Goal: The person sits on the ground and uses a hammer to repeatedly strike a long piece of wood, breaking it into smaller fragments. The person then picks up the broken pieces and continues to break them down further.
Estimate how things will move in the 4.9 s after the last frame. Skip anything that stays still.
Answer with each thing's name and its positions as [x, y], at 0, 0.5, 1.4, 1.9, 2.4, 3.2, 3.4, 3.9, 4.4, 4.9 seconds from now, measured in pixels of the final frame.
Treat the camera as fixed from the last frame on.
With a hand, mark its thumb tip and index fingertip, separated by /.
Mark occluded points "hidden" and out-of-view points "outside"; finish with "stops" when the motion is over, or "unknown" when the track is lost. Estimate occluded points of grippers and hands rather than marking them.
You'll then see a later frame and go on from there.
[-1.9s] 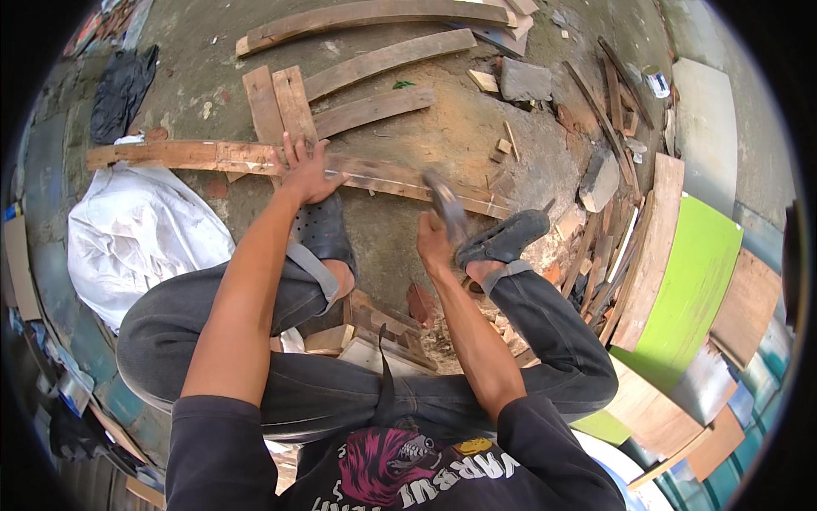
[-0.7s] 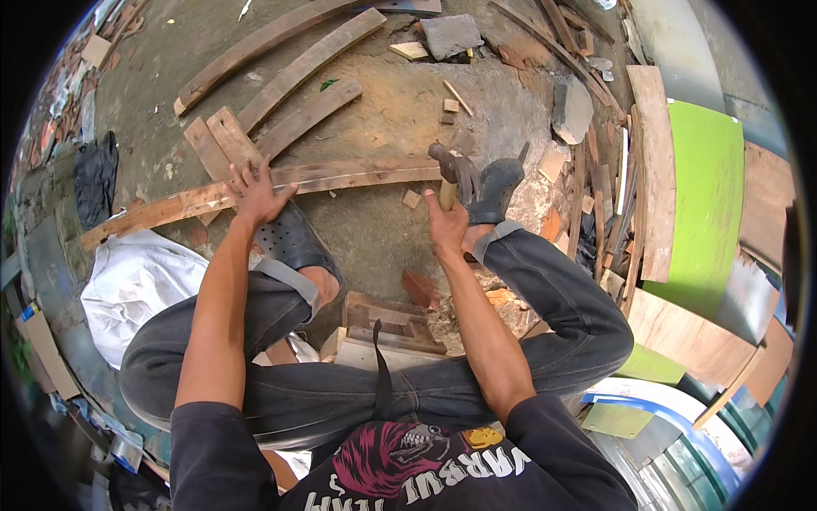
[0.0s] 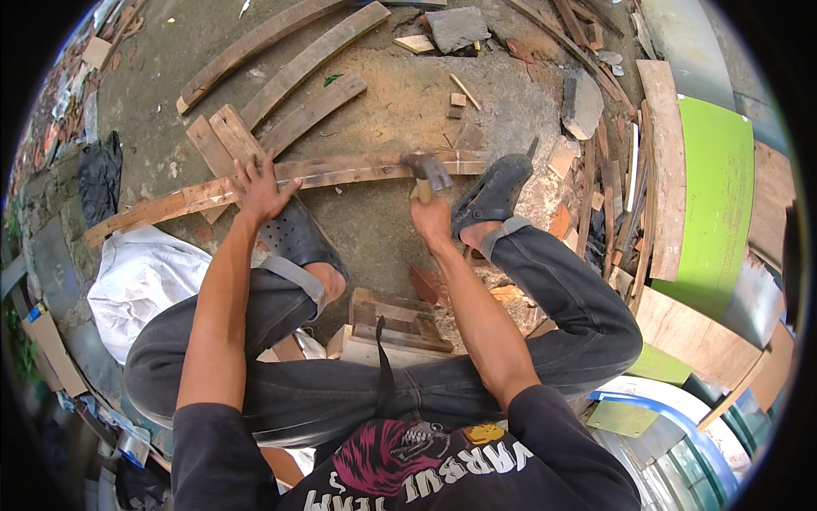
claw hammer with wooden handle: [425, 185] [419, 180] [465, 189] [500, 246] [477, 267] [477, 288] [471, 281] [473, 279] [476, 282] [481, 274]
long wooden plank with notched end: [286, 176] [283, 177] [278, 174] [272, 176] [262, 176] [257, 176] [259, 178] [251, 180] [319, 127] [362, 142]
left hand: [299, 183]/[270, 155] [294, 182]/[266, 154] [297, 180]/[270, 151] [361, 197]/[358, 151] [336, 197]/[319, 158] [278, 199]/[242, 167] [293, 200]/[264, 166] [260, 188]/[254, 153] [307, 140]/[308, 113] [393, 144]/[395, 104]
right hand: [418, 192]/[423, 198] [410, 202]/[416, 214] [444, 200]/[447, 208] [509, 269]/[522, 256] [509, 275]/[513, 271] [501, 286]/[501, 286] [498, 280]/[499, 280] [500, 278]/[500, 277] [498, 281]/[498, 280] [503, 275]/[504, 274]

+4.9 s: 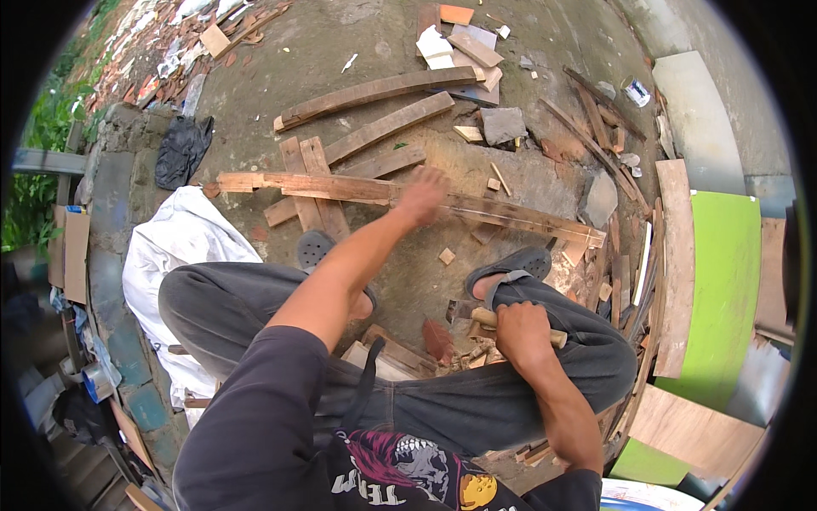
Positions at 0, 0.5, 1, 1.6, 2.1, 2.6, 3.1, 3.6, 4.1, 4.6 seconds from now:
claw hammer with wooden handle: [485, 317] [484, 318] [483, 310] [483, 309] [472, 295] [448, 256] [404, 239] [409, 234] [509, 262] [495, 277]
long wooden plank with notched end: [415, 198] [391, 211] [400, 221] [401, 212] [381, 213] [376, 211] [364, 211] [368, 211] [371, 210] [380, 212]
left hand: [438, 207]/[446, 175] [344, 221]/[341, 188] [359, 215]/[360, 203] [371, 211]/[356, 190] [374, 210]/[364, 194] [368, 235]/[356, 191] [347, 242]/[330, 189] unknown
right hand: [504, 319]/[505, 321] [501, 322]/[503, 324] [502, 318]/[503, 319] [497, 326]/[508, 318] [494, 312]/[497, 299] [448, 277]/[464, 275] [395, 244]/[403, 251] [403, 247]/[411, 249] [517, 285]/[532, 281] [507, 294]/[523, 286]

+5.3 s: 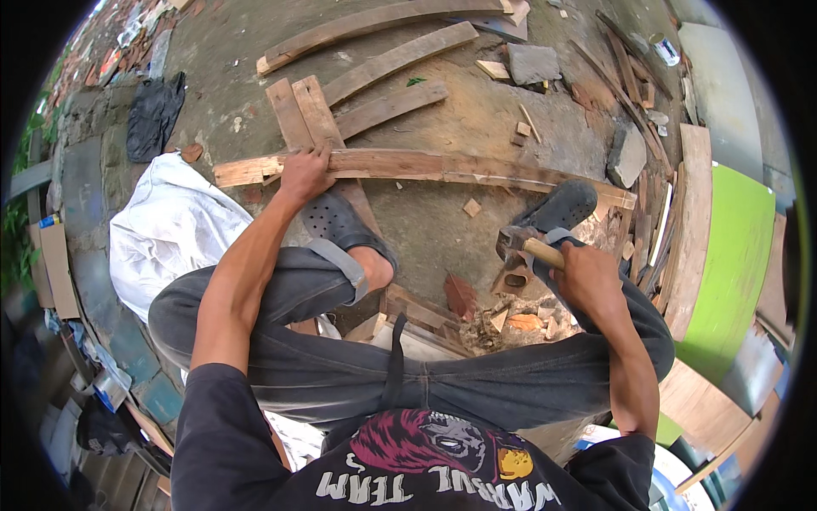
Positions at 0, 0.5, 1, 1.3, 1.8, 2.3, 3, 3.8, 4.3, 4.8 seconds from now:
claw hammer with wooden handle: [540, 250] [489, 209] [388, 133] [369, 120] [332, 127] [352, 130] [590, 186] [575, 272] [562, 267] [510, 239]
long wooden plank with notched end: [415, 166] [390, 168] [364, 168] [358, 171] [359, 171] [364, 172] [392, 170] stops
left hand: [332, 178]/[327, 148] [310, 134]/[285, 129] [313, 141]/[291, 135] [313, 143]/[293, 135] [313, 142]/[294, 133] [313, 142]/[295, 133] [463, 139]/[459, 143] [487, 209]/[468, 201] [371, 192]/[339, 164] [353, 198]/[338, 177]
right hand: [556, 273]/[571, 262] [523, 229]/[508, 199] [379, 132]/[390, 130] [339, 111]/[359, 123] [298, 111]/[309, 116] [350, 113]/[366, 119] [664, 169]/[659, 191] [599, 232]/[605, 256] [582, 232]/[589, 256] [518, 214]/[530, 237]

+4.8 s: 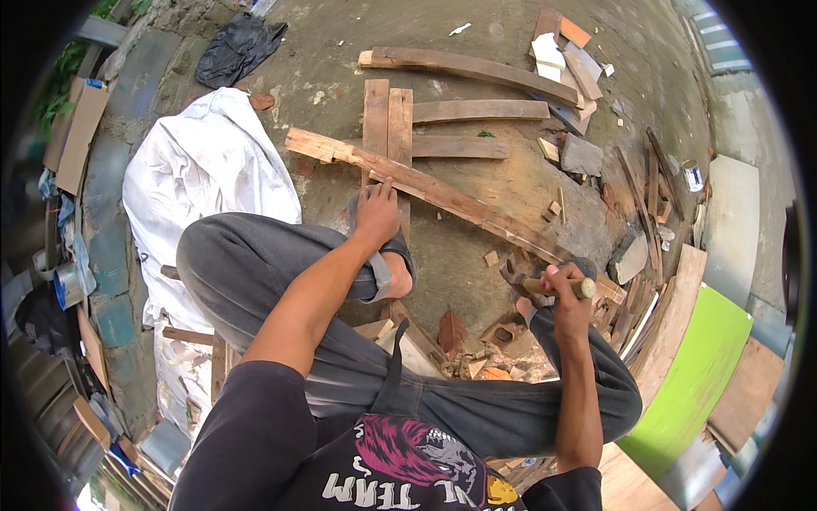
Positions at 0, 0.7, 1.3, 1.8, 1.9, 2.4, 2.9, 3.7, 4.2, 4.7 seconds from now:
claw hammer with wooden handle: [539, 285] [436, 208] [392, 190] [384, 183] [389, 190] [498, 243] [554, 298] [529, 309] [528, 304] [517, 297]
long wooden plank with notched end: [440, 195] [415, 183] [422, 185] [421, 185] [418, 183] [441, 195] [450, 202] [450, 202] [450, 202] [439, 194]
left hand: [398, 211]/[392, 187] [384, 176]/[355, 135] [383, 171]/[363, 138] [382, 164]/[362, 137] [380, 166]/[361, 139] [377, 163]/[353, 135] [521, 242]/[517, 252] [491, 268]/[484, 276] [477, 182]/[468, 166] [349, 165]/[345, 144]
right hand: [552, 267]/[554, 288] [420, 172]/[434, 207] [367, 130]/[375, 156] [382, 151]/[386, 175] [399, 170]/[401, 190] [580, 223]/[556, 249] [636, 290]/[607, 312] [575, 291]/[557, 315] [552, 297]/[541, 315] [538, 294]/[532, 311]

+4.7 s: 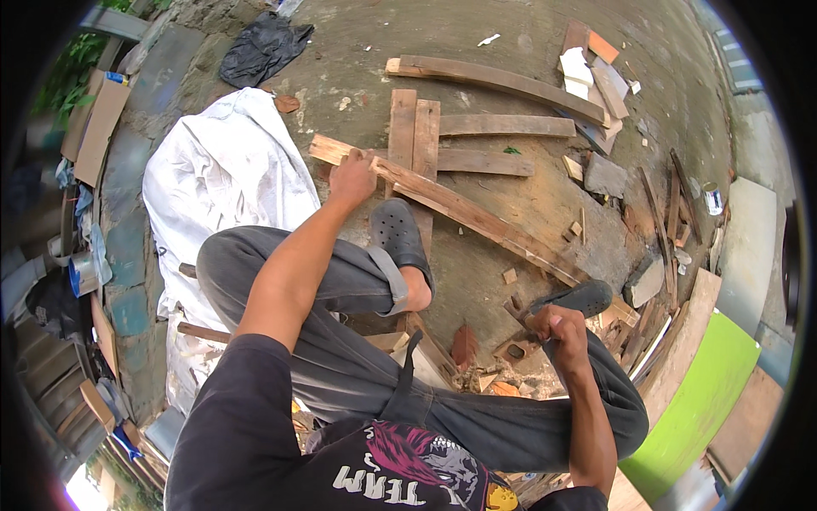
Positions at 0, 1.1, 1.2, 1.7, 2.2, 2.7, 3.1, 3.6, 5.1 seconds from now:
claw hammer with wooden handle: [532, 322] [539, 324] [542, 336] [550, 348] [550, 351] [541, 352] [542, 350] [545, 349] [603, 335]
long wooden plank with notched end: [462, 210] [490, 223] [495, 233] [516, 240] [516, 228] [448, 183] [465, 198] [480, 213] hidden
left hand: [373, 174]/[370, 153] [444, 199]/[442, 172] [483, 241]/[494, 211] [484, 238]/[496, 215] [465, 200]/[482, 187] [352, 144]/[371, 123] [456, 198]/[464, 162] [495, 247]/[508, 211] unknown
right hand: [553, 321]/[545, 336] [541, 329]/[540, 342] [537, 340]/[539, 352] [540, 350]/[539, 355] [536, 353]/[535, 359] [526, 355]/[525, 358] [531, 349]/[530, 357] [531, 351]/[526, 352] [630, 308]/[607, 324]

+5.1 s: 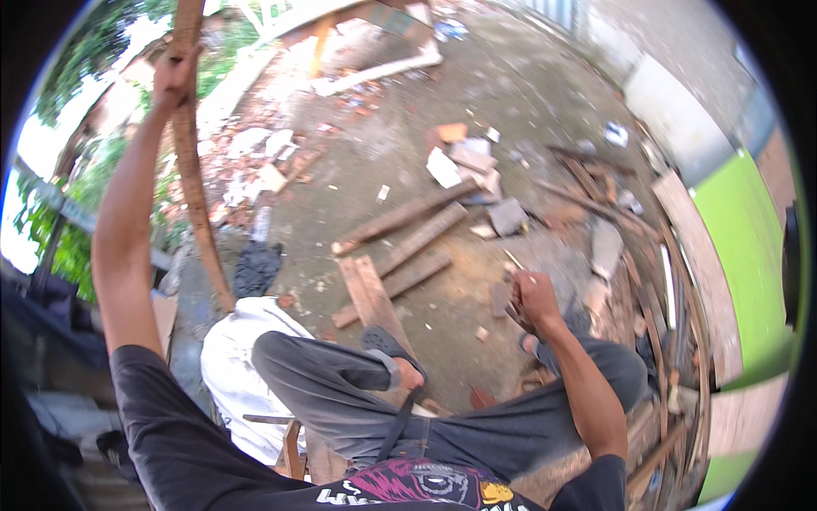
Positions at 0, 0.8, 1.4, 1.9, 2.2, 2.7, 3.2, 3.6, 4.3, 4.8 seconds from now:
claw hammer with wooden handle: [517, 304] [427, 280] [438, 311] [427, 285] [413, 318] [439, 278] [631, 160] [668, 214] [489, 320] [514, 377]
long wooden plank with notched end: [185, 134] [392, 236] [373, 272] [360, 241] [355, 267] [381, 231] [558, 140] [632, 194] [474, 277] [464, 338]
left hand: [202, 46]/[188, 57] [481, 230]/[457, 207] [330, 268]/[321, 290] [313, 244]/[299, 273] [312, 262]/[293, 286] [333, 230]/[336, 234] [488, 209]/[474, 250] [662, 202]/[636, 177] [499, 292]/[489, 291] [453, 351]/[446, 357]
right hand: [515, 271]/[515, 295] [420, 226]/[423, 229] [438, 253]/[434, 261] [413, 222]/[418, 226] [410, 258]/[410, 268] [453, 218]/[445, 217] [650, 46]/[631, 68] [664, 68]/[649, 94] [470, 290]/[488, 280] [474, 363]/[485, 363]

